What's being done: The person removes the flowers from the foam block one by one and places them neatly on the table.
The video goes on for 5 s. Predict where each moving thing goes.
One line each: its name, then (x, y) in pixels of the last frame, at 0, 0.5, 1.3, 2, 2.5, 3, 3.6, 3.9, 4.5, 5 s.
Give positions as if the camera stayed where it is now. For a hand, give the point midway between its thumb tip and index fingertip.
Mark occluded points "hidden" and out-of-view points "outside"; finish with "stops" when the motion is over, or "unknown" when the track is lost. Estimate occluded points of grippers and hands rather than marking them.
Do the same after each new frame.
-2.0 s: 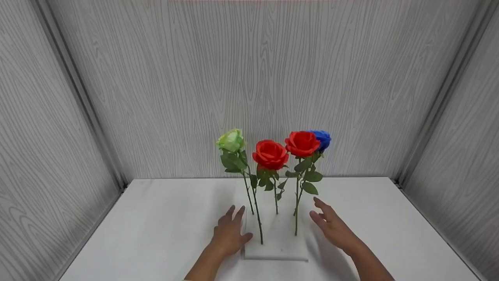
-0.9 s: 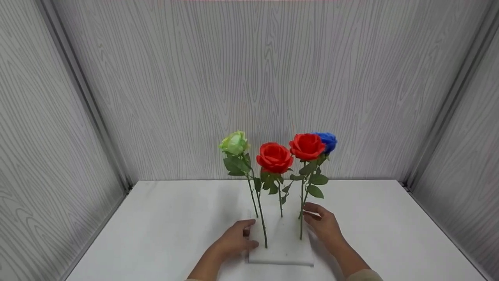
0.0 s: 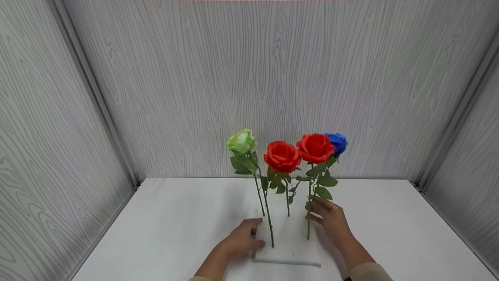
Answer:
blue artificial rose: (321, 173) (324, 173) (325, 172) (333, 168) (338, 169) (334, 174) (337, 184) (342, 186) (356, 188) (365, 195)
right hand: (307, 196) (308, 195) (309, 194) (313, 191) (320, 191) (322, 196) (329, 208) (333, 209) (348, 213) (360, 221)

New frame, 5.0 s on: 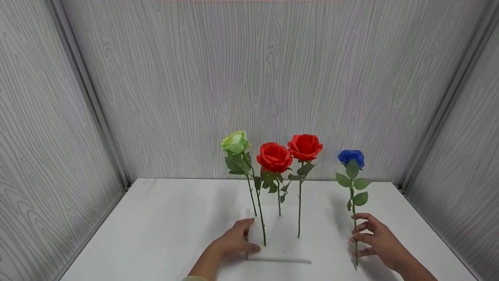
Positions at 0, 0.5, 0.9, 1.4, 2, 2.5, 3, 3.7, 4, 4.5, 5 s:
blue artificial rose: (352, 195) (369, 202) (376, 208) (382, 215) (384, 221) stops
right hand: (347, 220) (365, 228) (376, 233) (385, 239) (394, 246) (394, 246) (396, 246) (397, 245) (396, 241) (380, 229) (336, 219)

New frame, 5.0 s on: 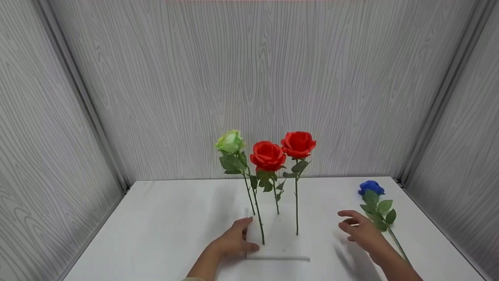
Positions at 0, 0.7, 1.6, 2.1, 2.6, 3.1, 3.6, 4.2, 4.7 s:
red artificial rose: (296, 178) (296, 178) (300, 181) (303, 182) (312, 174) (314, 166) (320, 174) (327, 176) (339, 180)
right hand: (334, 215) (300, 217) (292, 217) (293, 218) (295, 213) (300, 211) (308, 218) (314, 221) (329, 226)

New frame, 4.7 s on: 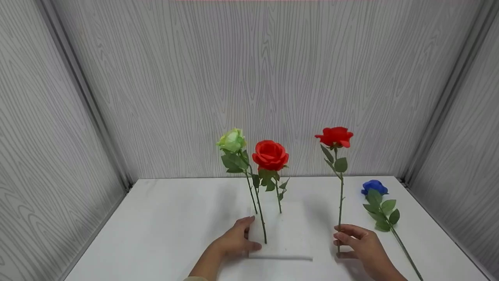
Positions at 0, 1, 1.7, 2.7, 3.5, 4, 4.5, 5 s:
red artificial rose: (342, 180) (364, 182) (375, 193) (376, 208) (376, 216) (377, 216) stops
right hand: (331, 226) (360, 232) (378, 241) (387, 250) (391, 254) (391, 256) (394, 258) (394, 259)

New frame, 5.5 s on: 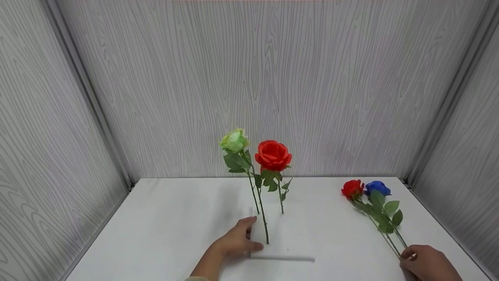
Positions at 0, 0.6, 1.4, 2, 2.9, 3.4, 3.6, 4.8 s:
red artificial rose: (278, 173) (278, 173) (278, 173) (278, 173) (278, 173) (278, 173) (279, 173) (287, 175)
right hand: (397, 260) (390, 251) (368, 228) (322, 217) (284, 207) (281, 201) stops

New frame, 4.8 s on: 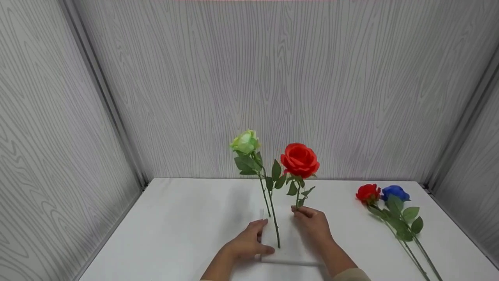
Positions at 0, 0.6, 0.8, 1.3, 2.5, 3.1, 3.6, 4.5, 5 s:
red artificial rose: (299, 178) (334, 167) (326, 162) (333, 161) (329, 157) (333, 167) (335, 172) (350, 183) (365, 190)
right hand: (290, 206) (298, 201) (299, 201) (302, 199) (309, 197) (322, 208) (328, 214) (345, 226) (362, 232)

